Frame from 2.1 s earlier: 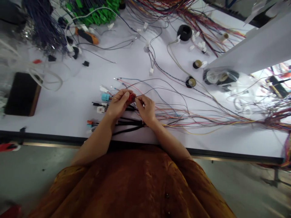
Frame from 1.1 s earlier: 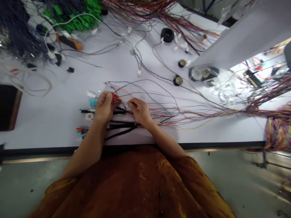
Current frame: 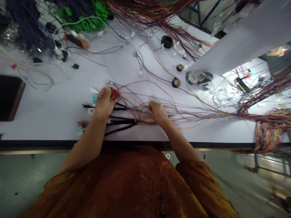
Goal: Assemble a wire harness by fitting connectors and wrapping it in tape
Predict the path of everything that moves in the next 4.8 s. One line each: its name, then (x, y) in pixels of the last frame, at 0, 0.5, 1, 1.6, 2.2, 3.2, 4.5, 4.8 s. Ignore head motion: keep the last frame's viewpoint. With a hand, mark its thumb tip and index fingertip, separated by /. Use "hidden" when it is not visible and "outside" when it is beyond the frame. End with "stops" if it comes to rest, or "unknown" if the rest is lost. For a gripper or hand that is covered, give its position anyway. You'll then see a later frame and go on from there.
left hand: (110, 85)/(111, 90) (109, 85)/(110, 90) (112, 86)/(113, 90) (108, 84)/(112, 85) (107, 84)/(111, 86) (103, 83)/(112, 87) (107, 84)/(112, 87) (109, 85)/(114, 88)
right hand: (150, 108)/(148, 108) (217, 98)/(200, 106) (111, 84)/(111, 83) (120, 88)/(121, 91) (123, 93)/(124, 96) (120, 91)/(119, 92) (121, 92)/(121, 96) (120, 93)/(120, 98)

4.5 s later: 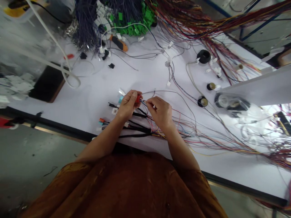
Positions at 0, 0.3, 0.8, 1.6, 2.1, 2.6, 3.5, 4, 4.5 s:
multicolored wire harness with red connector: (165, 132) (166, 132) (172, 132) stops
left hand: (137, 91)/(140, 95) (139, 93)/(142, 96) (139, 94)/(141, 98) (130, 92)/(135, 94) stops
right hand: (148, 103)/(146, 106) (147, 103)/(145, 107) (156, 107)/(153, 109) (194, 132)/(192, 132) (194, 132)/(195, 133) (196, 134)/(193, 131) (191, 136)/(192, 136) (187, 129)/(188, 133) (256, 152)/(246, 158)

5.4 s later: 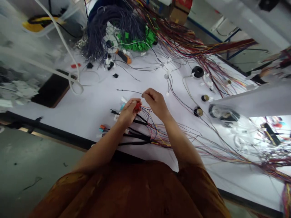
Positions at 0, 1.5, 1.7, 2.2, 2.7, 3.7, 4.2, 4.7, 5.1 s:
left hand: (138, 100)/(139, 101) (135, 100)/(141, 106) (140, 103)/(143, 108) (138, 102)/(141, 114) (146, 111)/(143, 120) (136, 97)/(138, 104) (136, 99)/(140, 106) (142, 106)/(143, 110) (137, 102)/(135, 109)
right hand: (143, 96)/(143, 100) (145, 112)/(144, 116) (144, 111)/(143, 115) (155, 114)/(153, 116) (161, 125)/(158, 124) (147, 112)/(147, 115) (148, 112)/(148, 115) (144, 112)/(142, 116) (137, 116)/(137, 111)

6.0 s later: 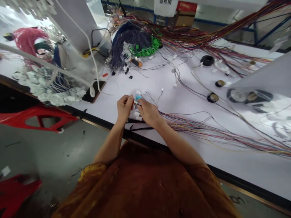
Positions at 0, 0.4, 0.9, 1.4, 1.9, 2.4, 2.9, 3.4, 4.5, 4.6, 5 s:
multicolored wire harness with red connector: (169, 121) (167, 121) (181, 124) (177, 118) (176, 119) (173, 117) (175, 117) (183, 119) (190, 117) (191, 118) (191, 120)
black tape roll with tan core: (213, 97) (213, 97) (213, 97) (181, 88) (146, 98) (146, 101) (148, 98) (162, 101) (163, 100) (165, 105) (170, 106)
left hand: (132, 95)/(133, 102) (137, 101)/(134, 99) (137, 102)/(133, 97) (139, 100)/(132, 96) (139, 99)/(134, 93) (141, 99)/(136, 93) (142, 94)/(137, 89) (146, 96)/(146, 95) (161, 101)/(160, 103) (163, 111)/(162, 111) (163, 102)/(162, 102)
right hand: (137, 106)/(138, 104) (140, 108)/(140, 107) (171, 104)/(167, 104) (186, 88)/(186, 85) (144, 91)/(147, 95) (143, 104)/(145, 106) (149, 110)/(149, 106) (165, 101)/(163, 96) (165, 103)/(166, 103) (162, 102)/(164, 102) (172, 105)/(170, 102)

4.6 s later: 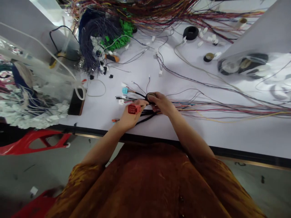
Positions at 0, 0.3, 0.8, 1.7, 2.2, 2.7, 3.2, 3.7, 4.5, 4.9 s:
multicolored wire harness with red connector: (178, 107) (180, 108) (177, 109) (173, 110) (172, 118) (172, 117) (177, 114) (173, 116) stops
black tape roll with tan core: (151, 99) (156, 99) (152, 97) (152, 99) (155, 102) (157, 105) (154, 96) (152, 89) stops
left hand: (147, 108)/(147, 108) (147, 97)/(147, 97) unknown
right hand: (147, 96)/(150, 96) (158, 97)/(157, 94) (157, 99)/(158, 97) (150, 101)/(148, 101) (148, 110)/(149, 113) (154, 107)/(154, 107) (146, 108)/(148, 109) (148, 109)/(148, 111) (253, 117)/(249, 123) (223, 97)/(222, 97)

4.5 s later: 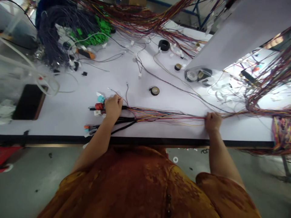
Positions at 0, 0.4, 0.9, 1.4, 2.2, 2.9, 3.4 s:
multicolored wire harness with red connector: (155, 115) (153, 115) (151, 115) (150, 114) (144, 111) (147, 116) (147, 114)
thin dark wires with white connector: (161, 80) (161, 80) (161, 80) (167, 86) (156, 85) (156, 85) (155, 89)
left hand: (122, 99)/(121, 101) (123, 99)/(122, 99) (121, 98)/(120, 99) (119, 95)/(119, 97) (98, 87)/(100, 87) (117, 94)/(119, 97) (119, 93)/(119, 95)
right hand: (207, 113)/(205, 118) (189, 99)/(188, 99) (148, 74)/(148, 71) (144, 69)/(144, 72) (132, 82)/(132, 83) (122, 93)/(123, 96) (126, 78)/(125, 79)

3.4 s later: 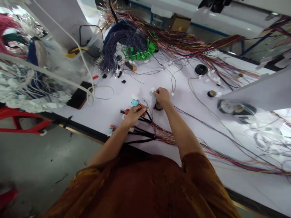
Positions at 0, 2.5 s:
thin dark wires with white connector: (181, 110) (175, 128)
right hand: (156, 93)/(155, 94) (142, 97)/(142, 96)

